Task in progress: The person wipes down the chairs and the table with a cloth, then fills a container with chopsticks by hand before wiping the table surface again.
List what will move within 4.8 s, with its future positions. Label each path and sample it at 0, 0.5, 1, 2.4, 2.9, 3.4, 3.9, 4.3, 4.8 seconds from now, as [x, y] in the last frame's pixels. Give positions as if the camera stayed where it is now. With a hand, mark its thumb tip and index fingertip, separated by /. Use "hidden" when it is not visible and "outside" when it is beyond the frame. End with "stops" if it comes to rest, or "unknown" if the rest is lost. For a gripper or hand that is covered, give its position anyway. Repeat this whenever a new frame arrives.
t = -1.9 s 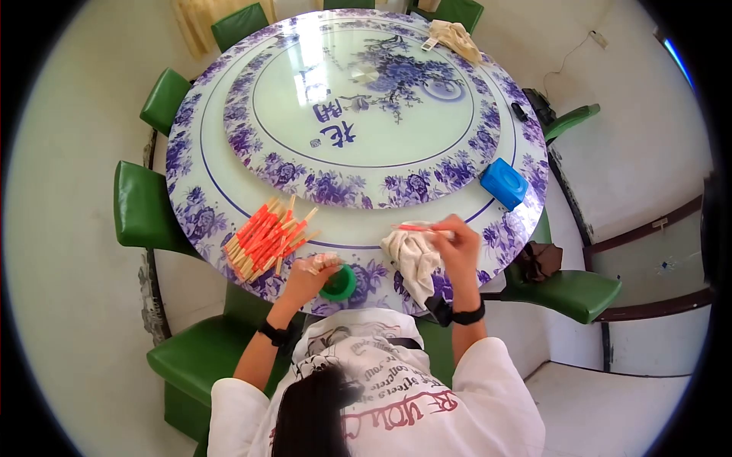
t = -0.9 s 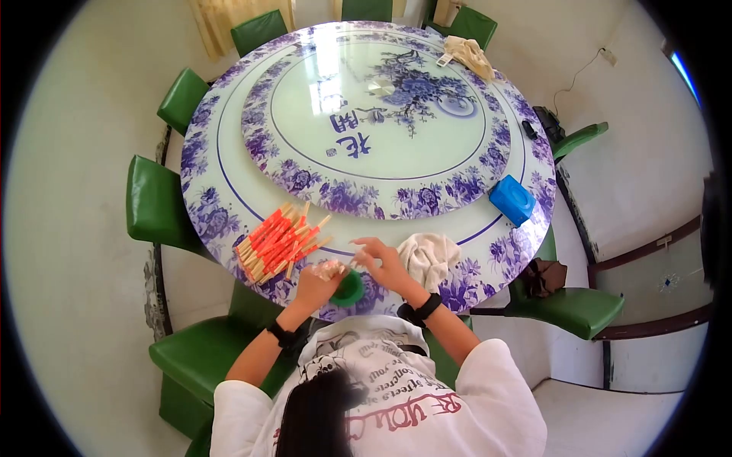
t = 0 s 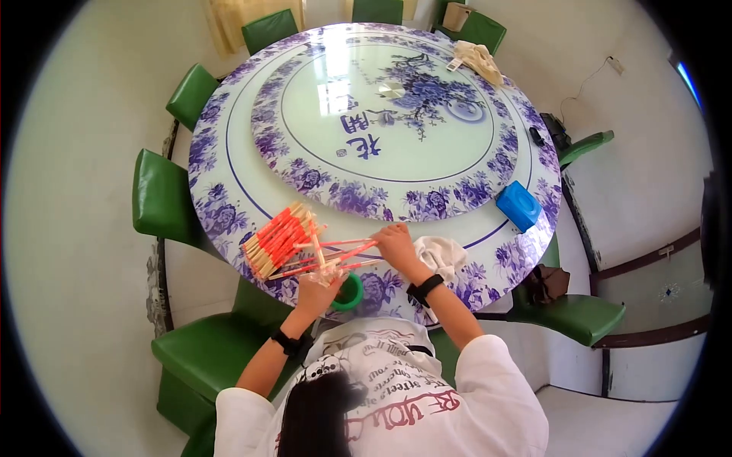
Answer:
few red-wrapped chopsticks: [343, 254] [420, 284] [369, 231] [358, 280] hidden hidden hidden hidden hidden
few red-wrapped chopsticks: hidden [316, 262] [316, 262] [316, 262] [316, 262] [316, 262] [310, 267] [361, 236] [403, 242]
left hand: [344, 276]/[340, 272] [348, 274]/[345, 269] [347, 276]/[347, 270] [354, 278]/[351, 273] [352, 306]/[355, 287] [357, 288]/[362, 281] [359, 288]/[362, 280] [338, 300]/[329, 253] [346, 257]/[351, 221]
right hand: [376, 243]/[373, 241] [458, 288]/[449, 282] [380, 265]/[372, 253] [356, 288]/[361, 280] [349, 303]/[340, 290] [370, 264]/[371, 243] [338, 271]/[338, 264] [383, 260]/[385, 253] [381, 252]/[382, 263]

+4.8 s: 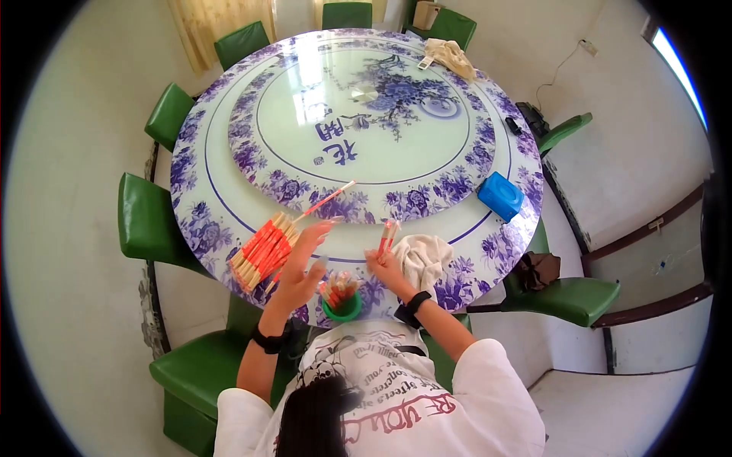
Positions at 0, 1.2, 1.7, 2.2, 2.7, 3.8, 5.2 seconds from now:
few red-wrapped chopsticks: [385, 243] [370, 297] [344, 293] hidden hidden hidden hidden
handful of red-wrapped chopsticks: hidden hidden hidden hidden [284, 255] [270, 250] [333, 262]
left hand: [326, 263]/[328, 227] [336, 319]/[332, 275] [335, 312]/[327, 273] [302, 288]/[286, 257] [299, 265]/[283, 254] [274, 259]/[269, 256] [362, 277]/[352, 251]
right hand: [365, 256]/[367, 266] [395, 309]/[403, 307] [345, 311]/[341, 291] [329, 308]/[315, 282] [341, 261]/[339, 255] [372, 266]/[370, 247] [336, 267]/[330, 240]

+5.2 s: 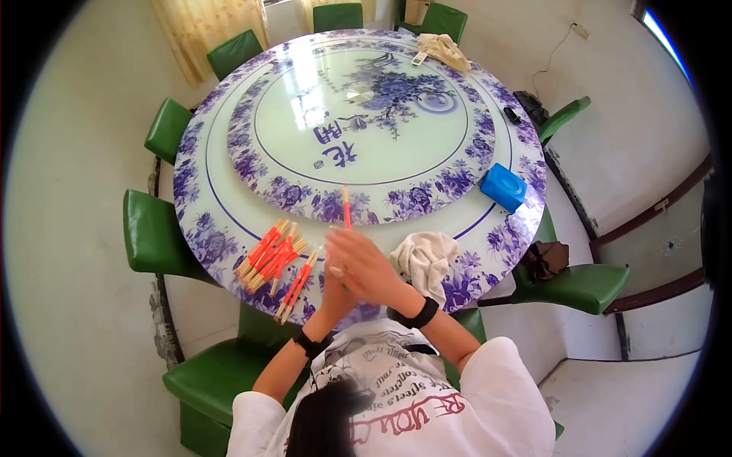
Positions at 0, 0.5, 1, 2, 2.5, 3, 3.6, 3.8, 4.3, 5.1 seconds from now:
bunch of red-wrapped chopsticks: [274, 260] [274, 260] [280, 259] [311, 273] [252, 262] [309, 274] [297, 276] [300, 281] [297, 282] [312, 279]
red-wrapped chopstick pair: [347, 215] [347, 215] [346, 213] [402, 237] [385, 229] hidden hidden hidden hidden hidden
left hand: [367, 278]/[355, 253] [315, 281]/[300, 264] [300, 281]/[278, 267] [314, 285]/[306, 279] [262, 260]/[262, 256] [338, 296]/[326, 279] [316, 286]/[304, 280] [317, 295]/[305, 285] [314, 297]/[307, 281] [323, 295]/[314, 277]
right hand: [339, 270]/[331, 244] [357, 238]/[355, 224] [345, 245]/[347, 240] [401, 265]/[406, 239] [386, 277]/[390, 241] [355, 309]/[358, 281] [364, 269]/[364, 266] [355, 275]/[357, 269] [356, 264]/[355, 256] [446, 222]/[438, 229]

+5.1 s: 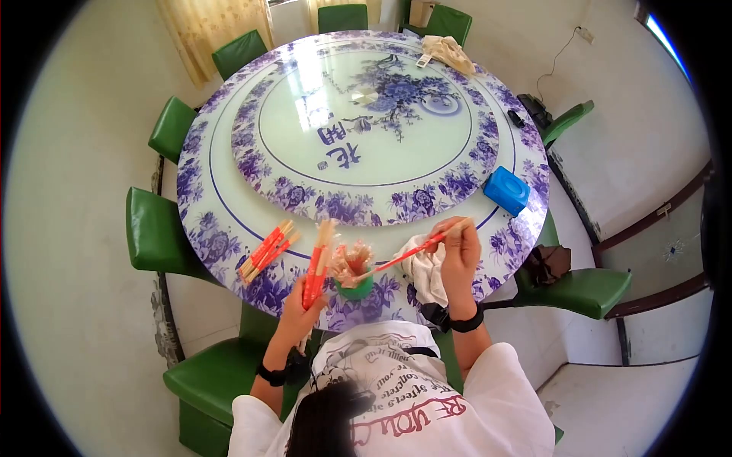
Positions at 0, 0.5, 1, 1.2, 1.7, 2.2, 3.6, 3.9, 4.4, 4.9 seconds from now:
bunch of red-wrapped chopsticks: [315, 280] [323, 281] [336, 281] [346, 280] [329, 286] [330, 280] [328, 281] [340, 282] [318, 286] [418, 274]
left hand: [325, 296]/[317, 278] [333, 299]/[322, 282] [342, 301]/[334, 278] [354, 304]/[347, 279] [336, 307]/[330, 285] [338, 295]/[327, 277] [336, 297]/[332, 286] [348, 299]/[342, 285] [331, 298]/[331, 288] [363, 297]/[360, 275]
right hand: [450, 225]/[441, 232] [362, 274]/[364, 269] [360, 281]/[361, 264] [366, 265]/[364, 258] [440, 225]/[436, 230] [368, 271]/[363, 268] [419, 241]/[416, 242] [368, 281]/[362, 278] [377, 296]/[368, 273] [449, 243]/[449, 261]

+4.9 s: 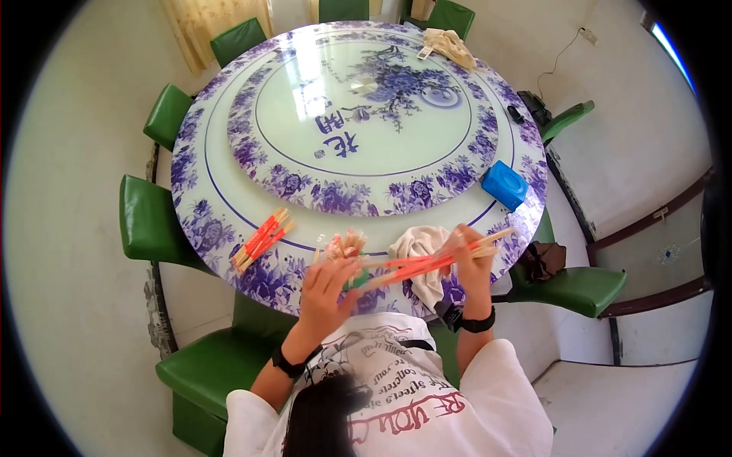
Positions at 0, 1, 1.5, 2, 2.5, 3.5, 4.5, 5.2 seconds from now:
bunch of red-wrapped chopsticks: [417, 265] [438, 296] [396, 292] [364, 279] hidden hidden hidden hidden
left hand: [360, 288]/[358, 265] [365, 301]/[359, 294] [363, 302]/[359, 277] [361, 304]/[356, 278] [352, 303]/[325, 271] [363, 282]/[354, 253] [379, 256]/[380, 233] [371, 269]/[377, 252]
right hand: [450, 235]/[449, 253] [469, 315]/[454, 302] [394, 297]/[396, 293] [351, 282]/[353, 275] [353, 302]/[344, 276] [367, 289]/[361, 259] [359, 303]/[349, 267] [356, 300]/[348, 263]

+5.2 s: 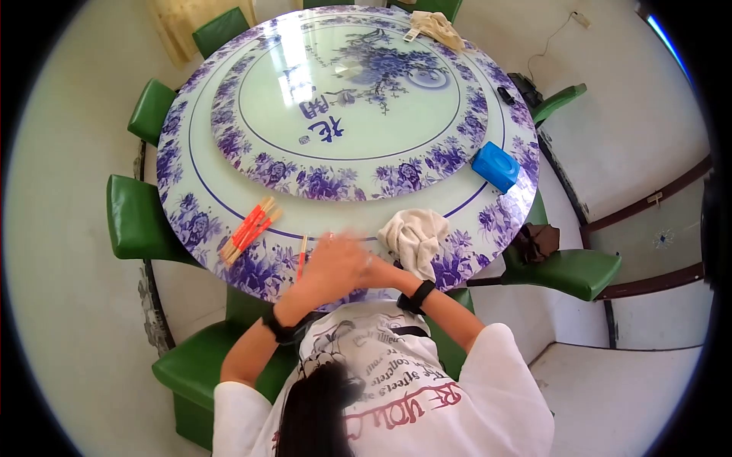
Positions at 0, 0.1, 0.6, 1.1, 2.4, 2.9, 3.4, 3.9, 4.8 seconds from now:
small bunch of red-wrapped chopsticks: [249, 230] [249, 230] [249, 230] [249, 230] [249, 230] [249, 230] [263, 225] [251, 238] [299, 254]
left hand: [358, 256]/[363, 239] [357, 264]/[364, 249] [326, 271]/[328, 246] [337, 280]/[340, 255] [342, 268]/[324, 230] [302, 259]/[299, 245] [270, 245]/[257, 235] [253, 229]/[254, 225] [328, 256]/[323, 246]
right hand: [346, 288]/[335, 250] [349, 292]/[334, 252] [324, 291]/[312, 242] [323, 257]/[316, 242] [331, 248]/[332, 224] [326, 253]/[328, 232] [322, 250]/[325, 228] [320, 251]/[326, 232] [327, 254]/[327, 232]

